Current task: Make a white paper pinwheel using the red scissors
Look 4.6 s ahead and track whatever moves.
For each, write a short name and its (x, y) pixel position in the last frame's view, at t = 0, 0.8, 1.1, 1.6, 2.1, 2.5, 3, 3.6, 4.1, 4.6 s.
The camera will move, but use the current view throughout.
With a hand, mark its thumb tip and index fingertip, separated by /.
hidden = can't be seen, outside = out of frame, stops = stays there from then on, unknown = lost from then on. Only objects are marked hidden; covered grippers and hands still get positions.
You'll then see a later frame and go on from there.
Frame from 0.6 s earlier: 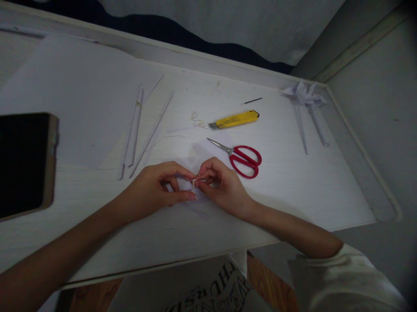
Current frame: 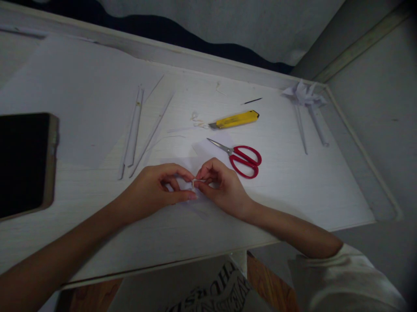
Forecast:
left hand: (195, 196)/(191, 181) (195, 195)/(193, 180) (195, 195)/(193, 179) (190, 193)/(191, 183) (189, 195)/(191, 190) (191, 195)/(191, 189) (192, 196)/(191, 190) (192, 198)/(192, 192) (193, 200)/(192, 194) (193, 203)/(193, 196)
right hand: (197, 185)/(202, 179) (199, 183)/(202, 179) (201, 179)/(205, 175) (202, 177)/(204, 174) (201, 179)/(201, 174) stops

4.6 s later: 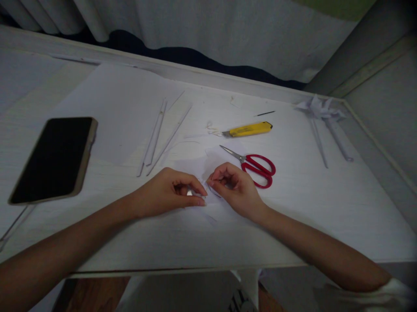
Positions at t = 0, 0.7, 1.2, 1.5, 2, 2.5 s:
left hand: (205, 204)/(205, 198) (205, 201)/(205, 196) (206, 203)/(205, 196) (206, 202)/(205, 195) (206, 200)/(204, 192) (208, 200)/(203, 184)

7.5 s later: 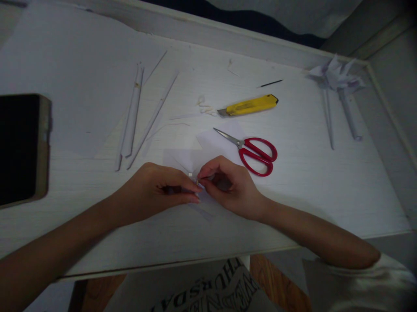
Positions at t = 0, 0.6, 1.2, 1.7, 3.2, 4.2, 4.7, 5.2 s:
left hand: (195, 200)/(198, 193) (196, 201)/(200, 195) (196, 200)/(200, 195) (196, 201)/(200, 194) (196, 203)/(196, 178) (198, 199)/(197, 179) (198, 200)/(197, 179) (189, 179)/(200, 171)
right hand: (206, 185)/(203, 180) (207, 185)/(207, 181) (210, 186)/(207, 183) (212, 186)/(208, 185) (207, 186)/(208, 178) (206, 184)/(205, 178) (201, 191)/(196, 188) (201, 196)/(191, 192)

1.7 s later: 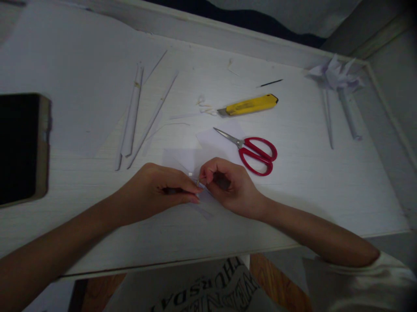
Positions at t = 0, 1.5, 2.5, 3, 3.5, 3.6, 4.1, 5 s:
partly folded white paper pinwheel: (194, 183) (194, 184) (194, 185) (193, 186) (188, 182) (187, 182) (188, 178) (187, 175)
left hand: (197, 200)/(200, 194) (196, 203)/(196, 178) (198, 198)/(198, 178) (198, 199)/(197, 178) (189, 178)/(200, 170) (189, 182)/(200, 171) (187, 186)/(200, 178) (187, 177)/(194, 175)
right hand: (212, 186)/(208, 185) (207, 185)/(208, 177) (206, 184)/(205, 178) (201, 191)/(196, 187) (201, 195)/(191, 191) (201, 196)/(190, 192) (200, 200)/(190, 195) (202, 208)/(186, 193)

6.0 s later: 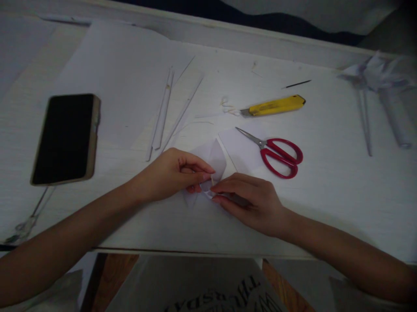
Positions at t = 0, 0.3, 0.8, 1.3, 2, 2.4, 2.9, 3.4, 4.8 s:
left hand: (208, 180)/(215, 175) (209, 179)/(214, 176) (209, 179)/(214, 177) (209, 180)/(214, 179) (209, 180)/(213, 179) (209, 179)/(213, 179) (208, 179)/(212, 179) (207, 179)/(211, 178) (218, 198)/(215, 178)
right hand: (219, 202)/(212, 193) (218, 198)/(212, 191) (219, 198)/(212, 191) (217, 196)/(212, 189) (217, 196)/(210, 192) (215, 194)/(208, 190) (215, 191)/(207, 187) (217, 193)/(208, 188) (217, 199)/(217, 175)

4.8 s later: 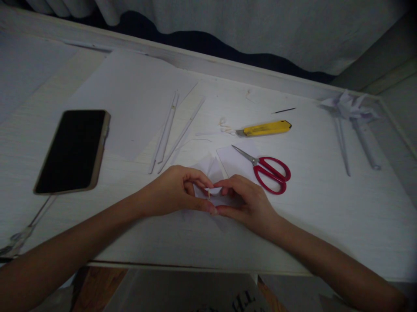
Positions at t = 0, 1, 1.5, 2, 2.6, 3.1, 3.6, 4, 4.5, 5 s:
partly folded white paper pinwheel: (208, 189) (210, 194) (211, 195) (211, 197) (212, 200) (212, 202) (213, 202) (213, 205) stops
left hand: (215, 211)/(213, 192) (215, 213)/(213, 204) (214, 208)/(213, 201) (213, 212)/(212, 205) (214, 217)/(217, 210) (215, 220)/(217, 207) (215, 220)/(216, 210) (212, 221)/(214, 206) (211, 222)/(212, 214) (211, 221)/(213, 209)
right hand: (214, 213)/(214, 189) (220, 206)/(217, 203) (221, 203)/(216, 203) (221, 207)/(218, 209) (230, 187)/(240, 177) (230, 198)/(236, 188) (234, 194)/(227, 187) (237, 206)/(224, 202) (230, 207)/(222, 204) (227, 201)/(219, 200)

